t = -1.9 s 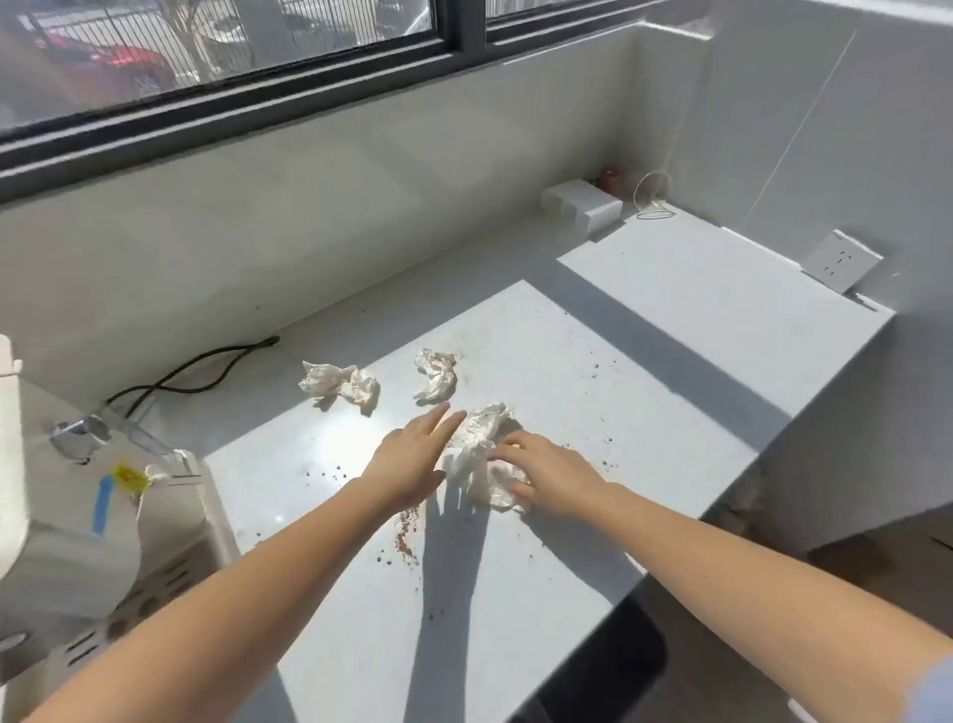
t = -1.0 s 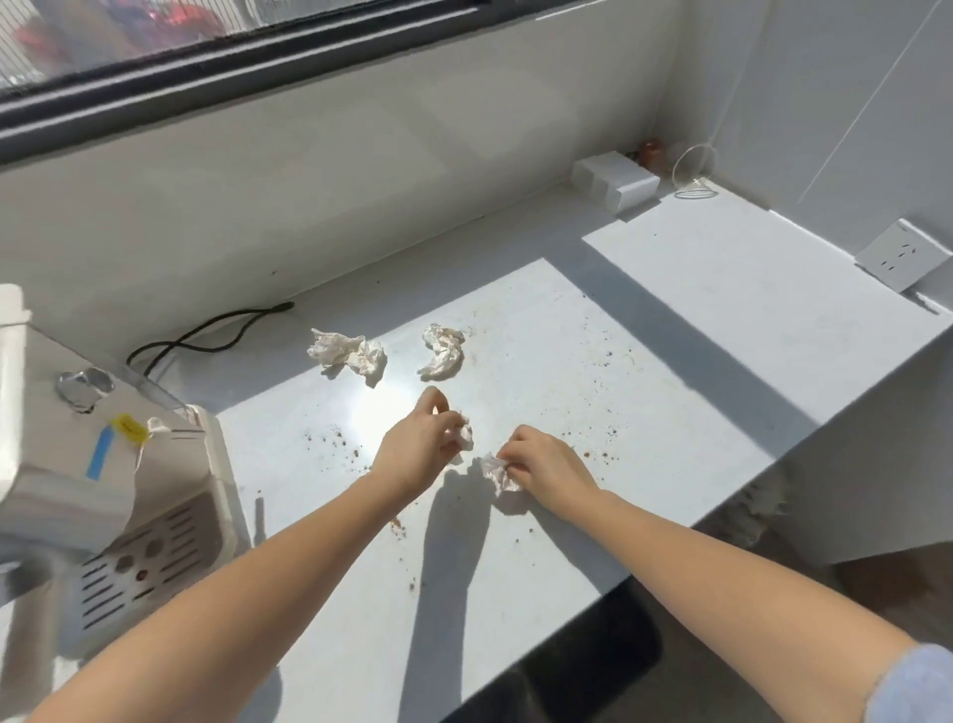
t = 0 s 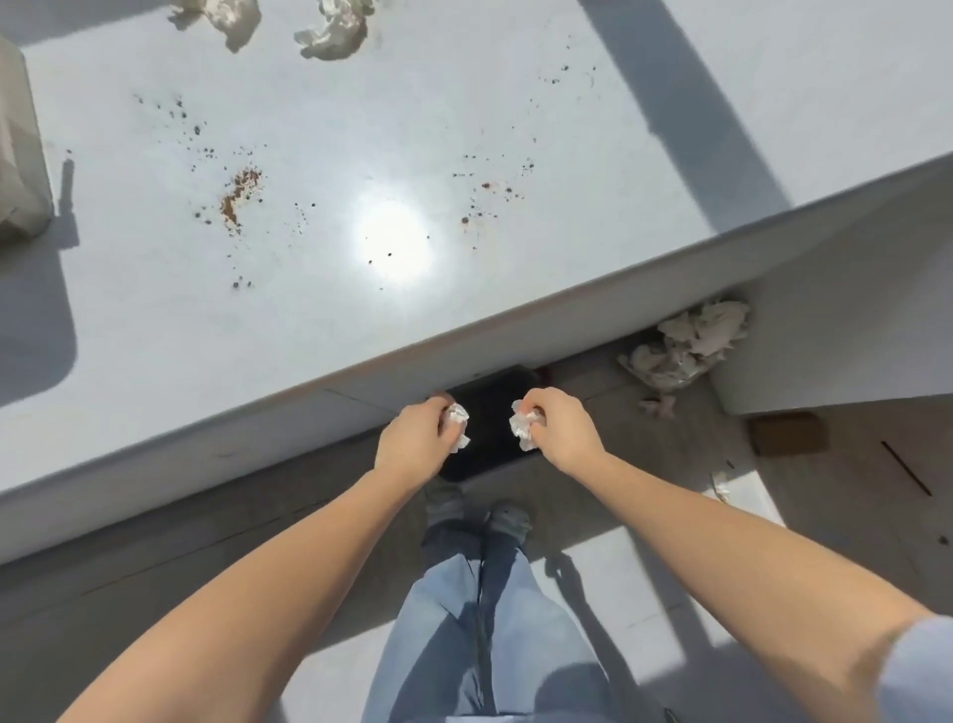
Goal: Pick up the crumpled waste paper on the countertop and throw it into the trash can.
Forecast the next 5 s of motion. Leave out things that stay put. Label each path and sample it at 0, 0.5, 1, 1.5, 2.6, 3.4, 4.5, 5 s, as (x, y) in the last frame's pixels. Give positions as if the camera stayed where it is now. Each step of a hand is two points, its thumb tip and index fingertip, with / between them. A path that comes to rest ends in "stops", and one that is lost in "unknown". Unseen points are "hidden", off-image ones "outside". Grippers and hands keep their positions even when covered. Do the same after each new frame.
crumpled white paper: (457, 425) (456, 442) (455, 458) (455, 474) stops
crumpled white paper: (523, 425) (499, 422) stops
crumpled white paper: (217, 13) (217, 13) (217, 13) (217, 13) (254, 28) (274, 30) (457, 351) (457, 431)
crumpled white paper: (335, 27) (335, 27) (335, 27) (335, 27) (345, 47) (326, 34) (487, 328) (524, 425)
left hand: (456, 412)/(457, 410) (481, 416)/(458, 363) (517, 423)/(521, 335) (337, 280)/(289, 157) outside outside (461, 341)/(464, 341) (464, 416)/(450, 429)
right hand: (544, 423)/(520, 420) (535, 405)/(520, 374) (517, 374)/(498, 323) (432, 236)/(408, 132) (313, 29)/outside outside (487, 345)/(492, 337) (524, 410)/(529, 415)

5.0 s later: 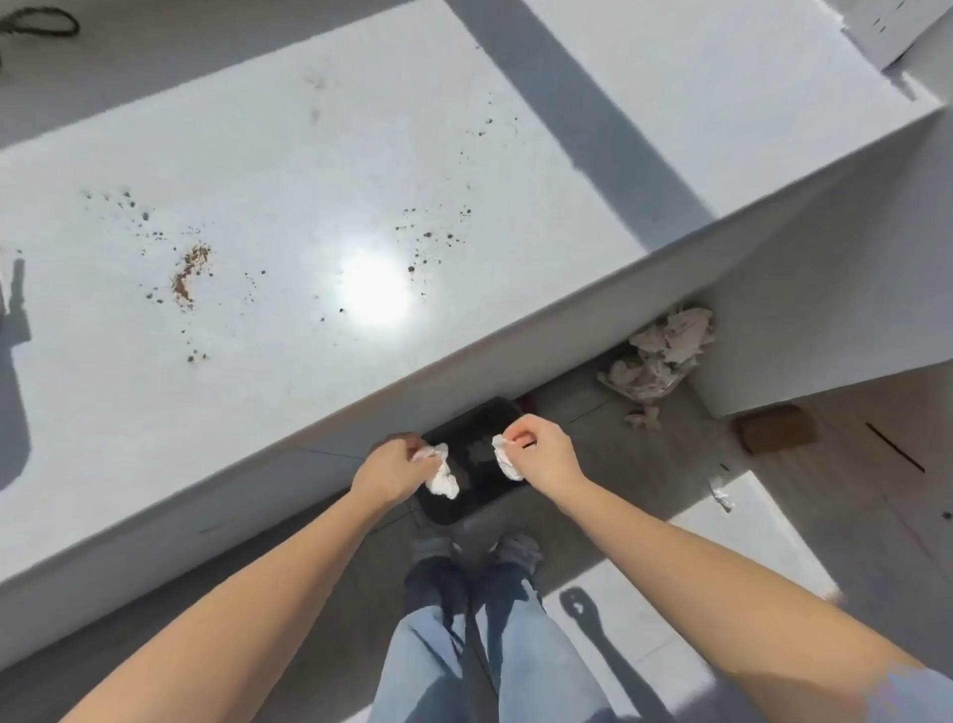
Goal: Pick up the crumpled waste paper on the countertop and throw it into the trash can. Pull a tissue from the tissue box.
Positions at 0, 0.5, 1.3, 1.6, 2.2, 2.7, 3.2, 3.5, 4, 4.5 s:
crumpled white paper: (438, 471) (463, 469) (463, 469) (463, 469) hidden hidden hidden hidden hidden hidden
crumpled white paper: (506, 456) (479, 452) stops
left hand: (437, 456)/(424, 471) (446, 459)/(424, 447) (509, 438)/(492, 383) (406, 321)/(347, 204) unknown
right hand: (497, 442)/(503, 446) (504, 469)/(508, 453) (537, 397)/(520, 364) (491, 278)/(467, 208) unknown

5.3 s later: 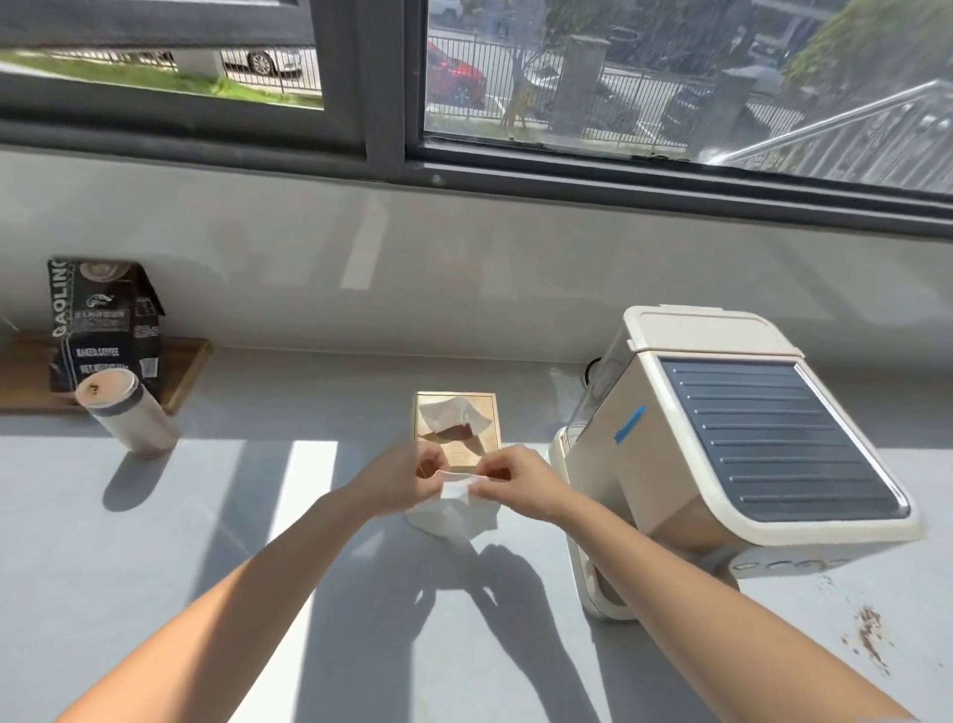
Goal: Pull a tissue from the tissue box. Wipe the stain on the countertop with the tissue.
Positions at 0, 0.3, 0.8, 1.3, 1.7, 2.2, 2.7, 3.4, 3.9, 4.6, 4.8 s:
white tissue: (453, 504) (452, 484) (460, 430) (511, 461) (659, 623) outside outside (854, 708) (876, 720) outside (870, 718)
left hand: (437, 481)/(440, 482) (437, 428)/(431, 426) (441, 391)/(444, 391) (514, 454)/(505, 452) (679, 625)/(662, 582) outside outside outside/(864, 716) outside/(867, 671) outside outside/(878, 696)
right hand: (474, 488)/(479, 495) (470, 432)/(467, 429) (485, 387)/(478, 384) (564, 380)/(596, 333) (698, 606)/(698, 579) outside outside outside outside outside outside

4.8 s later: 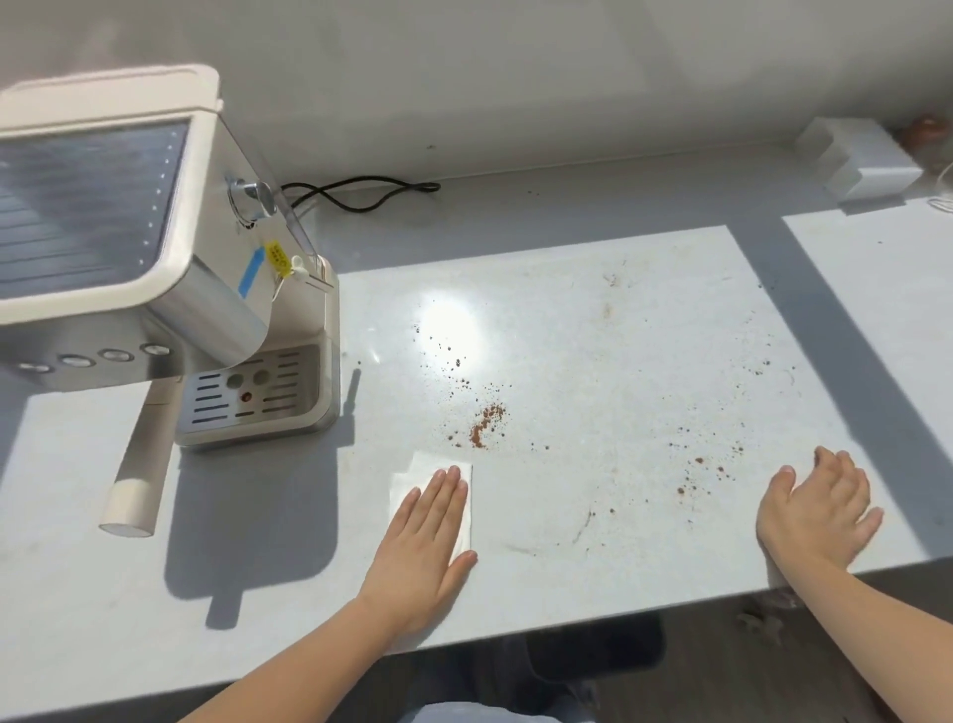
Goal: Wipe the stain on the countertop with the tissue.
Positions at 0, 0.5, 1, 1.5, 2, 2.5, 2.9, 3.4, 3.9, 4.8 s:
white tissue: (432, 501) (412, 421) (592, 482) (493, 420) (375, 473) (500, 499) (481, 478) (394, 435) (393, 354) (600, 455)
left hand: (470, 543)/(458, 482) (450, 436)/(427, 386) (623, 533)/(626, 473) (487, 437)/(502, 396) (401, 461)/(397, 448) (529, 538)/(536, 484) (507, 505)/(511, 455) (410, 436)/(389, 396) (414, 353)/(396, 320) (620, 487)/(642, 451)

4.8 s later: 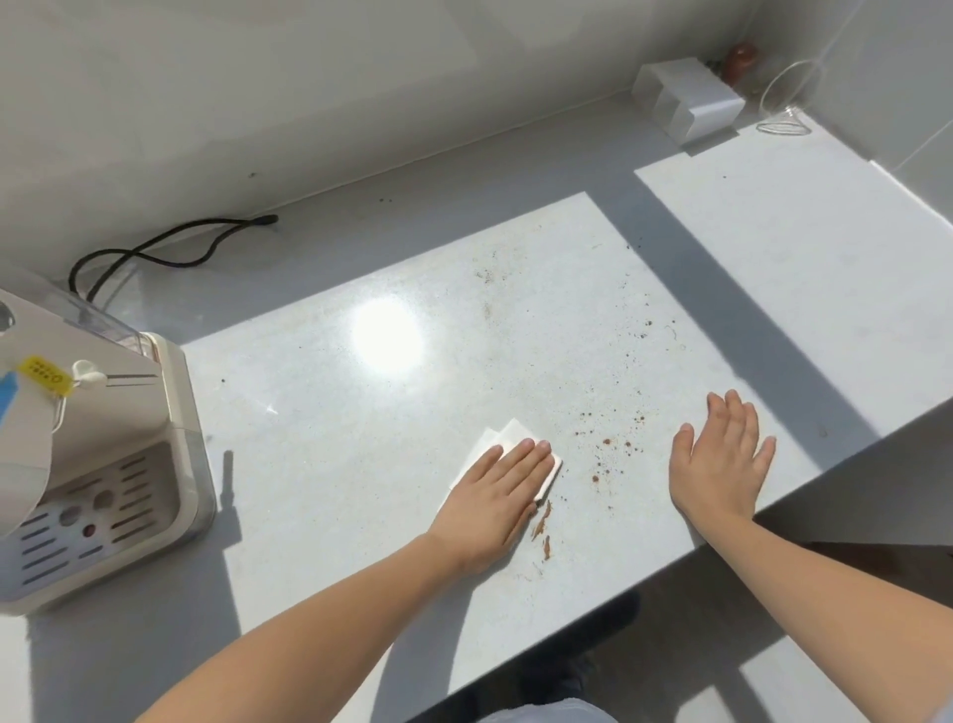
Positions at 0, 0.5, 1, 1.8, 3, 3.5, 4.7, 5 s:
white tissue: (508, 468) (318, 476) (427, 496) (507, 542) (577, 485) (583, 549) (682, 443) (716, 395)
left hand: (534, 497)/(548, 451) (350, 479)/(333, 431) (457, 511)/(450, 455) (542, 524)/(496, 487) (422, 372)/(415, 338) (467, 332)/(465, 311) (462, 323)/(451, 304) (463, 324)/(451, 307)
right hand: (691, 430)/(717, 402) (691, 430)/(717, 402) (691, 429)/(718, 402) (691, 430)/(717, 401) (553, 499)/(547, 483) (576, 527)/(576, 510) (668, 434)/(681, 406) (713, 384)/(732, 359)

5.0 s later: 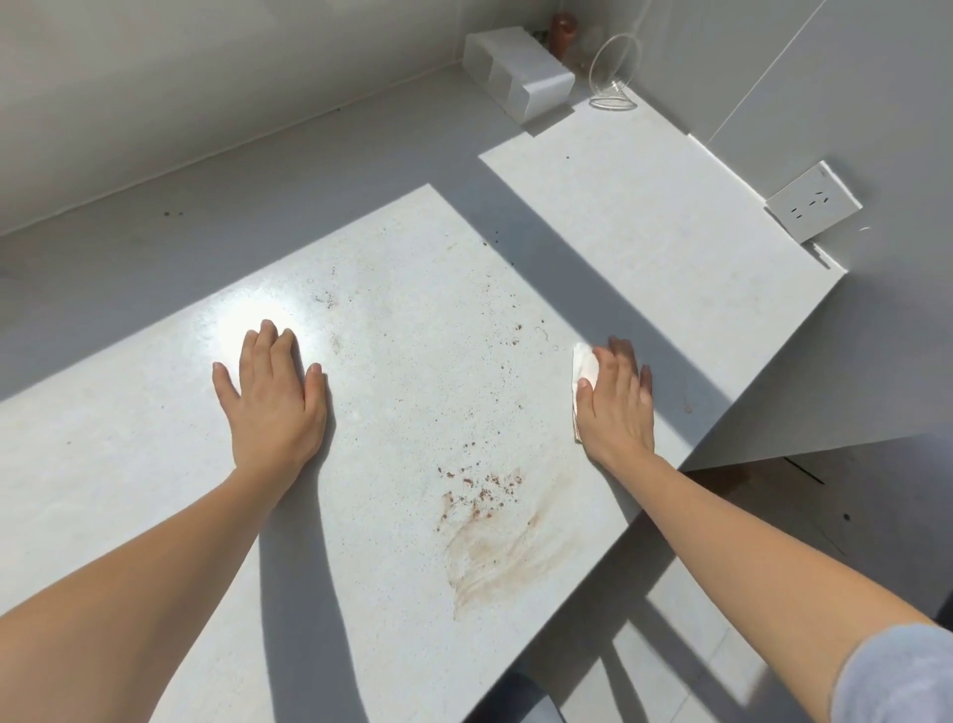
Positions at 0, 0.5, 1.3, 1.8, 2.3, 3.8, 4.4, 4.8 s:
white tissue: (594, 391) (600, 397) (526, 296) (495, 412) (563, 300) (343, 260) (390, 385) (380, 252)
left hand: (307, 366)/(290, 345) (302, 371)/(287, 336) (307, 368)/(280, 325) (304, 366)/(281, 323) (304, 364)/(281, 324) (296, 360)/(275, 321) stops
right hand: (590, 381)/(603, 351) (594, 384)/(601, 358) (513, 294)/(514, 250) (483, 444)/(470, 386) (564, 293)/(570, 278) (312, 283)/(300, 242) (389, 433)/(353, 379) (357, 286)/(347, 242)

